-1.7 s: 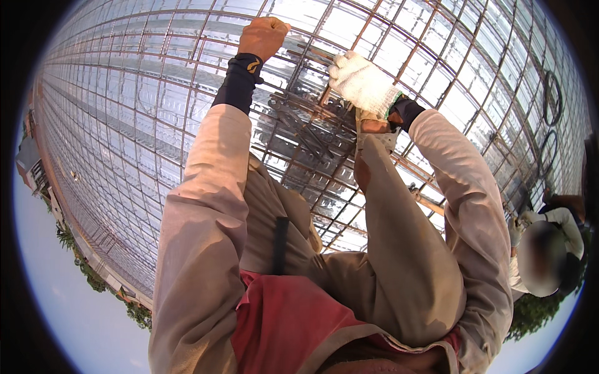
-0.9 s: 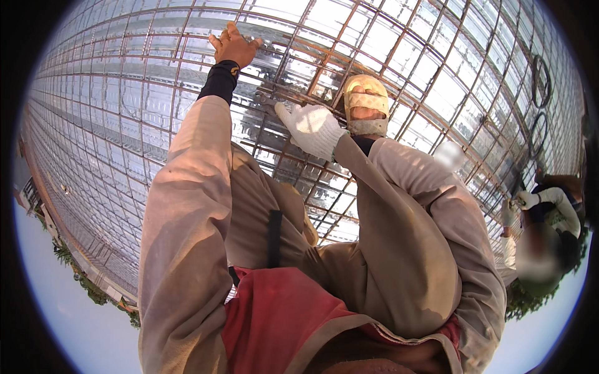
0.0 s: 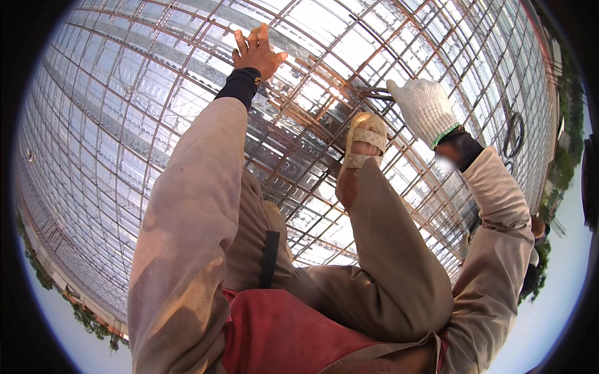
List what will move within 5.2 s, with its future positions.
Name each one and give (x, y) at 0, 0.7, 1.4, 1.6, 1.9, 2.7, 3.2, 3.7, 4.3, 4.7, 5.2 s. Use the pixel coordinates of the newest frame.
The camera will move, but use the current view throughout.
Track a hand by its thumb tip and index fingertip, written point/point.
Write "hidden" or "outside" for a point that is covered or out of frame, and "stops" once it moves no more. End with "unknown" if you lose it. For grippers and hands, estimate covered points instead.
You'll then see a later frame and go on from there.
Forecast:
metal tying pincers: (384, 93) (369, 94) (363, 119) (368, 120) (370, 105) (369, 119) (375, 110) (372, 110) (372, 103) (369, 113) (373, 115)
right hand: (404, 99)/(403, 89) (385, 94)/(382, 83) (373, 136)/(376, 122) (370, 140)/(374, 141) (389, 119)/(388, 101) (375, 127)/(386, 138) (405, 124)/(394, 103) (381, 103)/(385, 125) (398, 113)/(398, 102) (371, 104)/(385, 129) (385, 122)/(395, 130)

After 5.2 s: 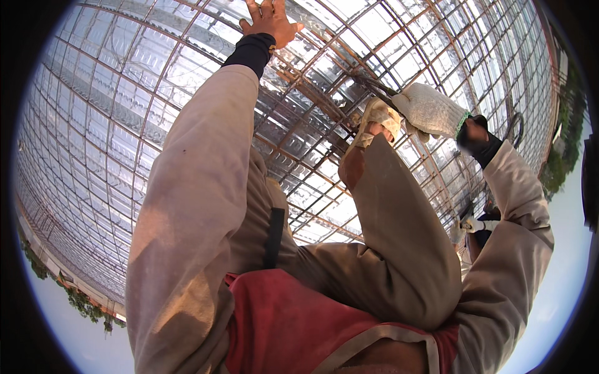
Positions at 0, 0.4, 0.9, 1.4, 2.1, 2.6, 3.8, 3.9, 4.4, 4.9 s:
metal tying pincers: (387, 97) (381, 85) (384, 96) (409, 97) (373, 219) (380, 206) hidden hidden (406, 217) (406, 217)
thin tie wire: hidden hidden hidden hidden hidden hidden (311, 75) (323, 70) (347, 93) (387, 99)
left hand: (283, 32)/(270, 12) (278, 31)/(262, 11) (274, 29)/(258, 10) (279, 28)/(259, 4) (260, 15)/outside (258, 14)/outside (309, 78)/(298, 70) (320, 66)/(312, 64) (194, 49)/(194, 43) (223, 24)/(219, 3)
right hand: (399, 105)/(407, 114) (401, 99)/(397, 76) (401, 113)/(396, 85) (414, 110)/(401, 112) (360, 223)/(355, 222) (367, 209)/(362, 207) (346, 81)/(347, 44) (332, 92)/(325, 66) (427, 137)/(420, 134) (450, 155)/(441, 153)

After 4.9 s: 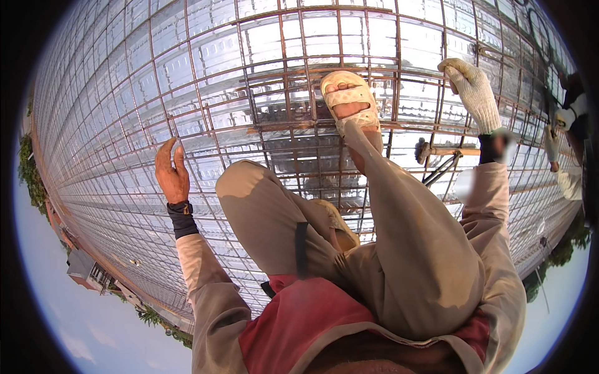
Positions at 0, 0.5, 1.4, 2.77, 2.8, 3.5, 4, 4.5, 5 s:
thin tie wire: (309, 89) (378, 41) (312, 57) (285, 71) (286, 70) (278, 67) (283, 64) (336, 55) (284, 85)
left hand: (183, 147)/(173, 137) (258, 58)/(286, 64) (212, 56)/(232, 49) (175, 89)/(178, 75) (174, 90)/(177, 76) (173, 81)/(180, 70) (184, 76)/(189, 83) (312, 87)/(304, 74) (217, 62)/(235, 70)
right hand: (447, 67)/(443, 70) (446, 33)/(428, 32) (388, 67)/(381, 76) (368, 67)/(369, 80) (365, 67)/(366, 79) (362, 66)/(362, 76) (381, 58)/(382, 73) (381, 33)/(382, 42) (322, 100)/(323, 102)

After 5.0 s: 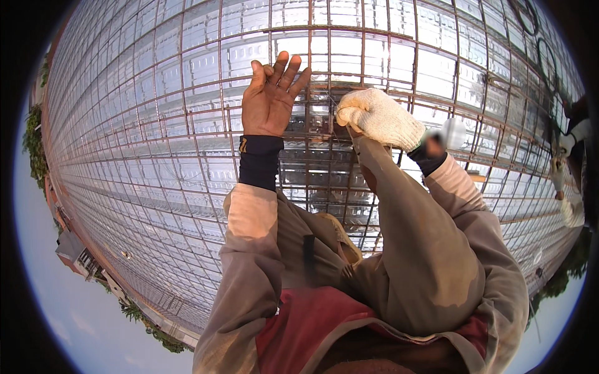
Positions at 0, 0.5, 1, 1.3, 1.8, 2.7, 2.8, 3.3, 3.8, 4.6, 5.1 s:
thin tie wire: (311, 95) (345, 85) (308, 106) (299, 104) (336, 82) (336, 107) (342, 118) (364, 129) (361, 126) (356, 121) (352, 132)
left hand: (251, 64)/(267, 74) (301, 94)/(300, 109) (243, 65)/(260, 73) (244, 65)/(267, 75) (305, 70)/(322, 83) (328, 112)/(332, 110) (332, 120)/(339, 114) (346, 138)/(344, 133) (360, 123)/(356, 121) (328, 120)/(335, 114) (342, 137)/(340, 130)
right hand: (344, 114)/(343, 116) (392, 70)/(394, 71) (339, 132)/(333, 126) (309, 131)/(315, 105) (373, 80)/(360, 62) (369, 119)/(358, 103) (376, 128)/(367, 126) (388, 128)/(385, 128) (367, 114)/(373, 113) (374, 134)/(368, 132) (364, 137)/(355, 121)

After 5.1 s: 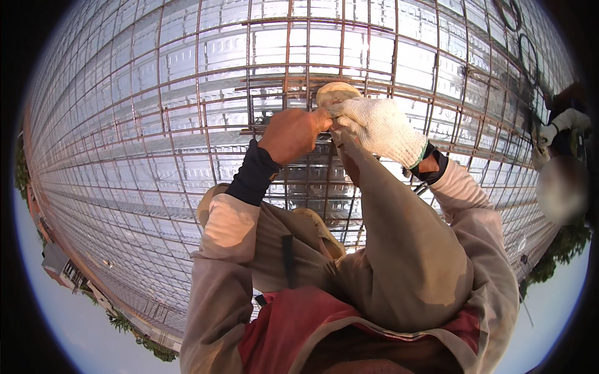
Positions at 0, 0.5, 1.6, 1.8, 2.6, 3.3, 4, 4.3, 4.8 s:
thin tie wire: (333, 122) (342, 108) (398, 137) (373, 147) (383, 129) (373, 120) (385, 115) (388, 112) (392, 113)
left hand: (323, 128)/(320, 121) (314, 121)/(312, 120) (360, 151)/(373, 145) (338, 145)/(344, 141) (351, 126)/(349, 124) (332, 102)/(325, 99) (346, 113)/(334, 119) (343, 113)/(333, 118) (342, 110)/(328, 114)
right hand: (346, 127)/(336, 111) (375, 116)/(370, 106) (422, 129)/(419, 135) (396, 158)/(387, 149) (411, 143)/(405, 140) (414, 138)/(413, 133) (413, 131)/(410, 127) (417, 126)/(415, 123) (424, 136)/(421, 132)

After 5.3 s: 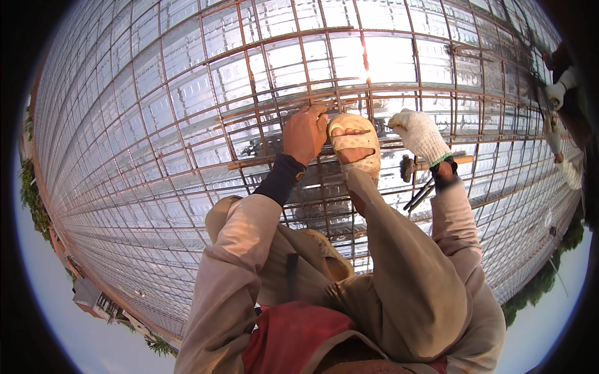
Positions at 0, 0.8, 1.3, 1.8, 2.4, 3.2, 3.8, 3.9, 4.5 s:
thin tie wire: (360, 111) (377, 109) (349, 104) (345, 106) (345, 108) (345, 103) (348, 111) (338, 113) (344, 104)
left hand: (328, 117)/(323, 113) (327, 110)/(319, 104) (316, 110)/(316, 106) (316, 109)/(314, 102) (311, 109)/(311, 105) (310, 105)/(307, 98) (334, 108)/(318, 124) (336, 110)/(317, 121) (307, 93)/(308, 106)
right hand: (397, 131)/(394, 125) (419, 122)/(420, 123) (380, 114)/(385, 114) (373, 111)/(375, 110) (374, 113)/(375, 109) (373, 112)/(378, 113) (372, 124)/(375, 116) (368, 131)/(371, 125) (392, 113)/(394, 109)

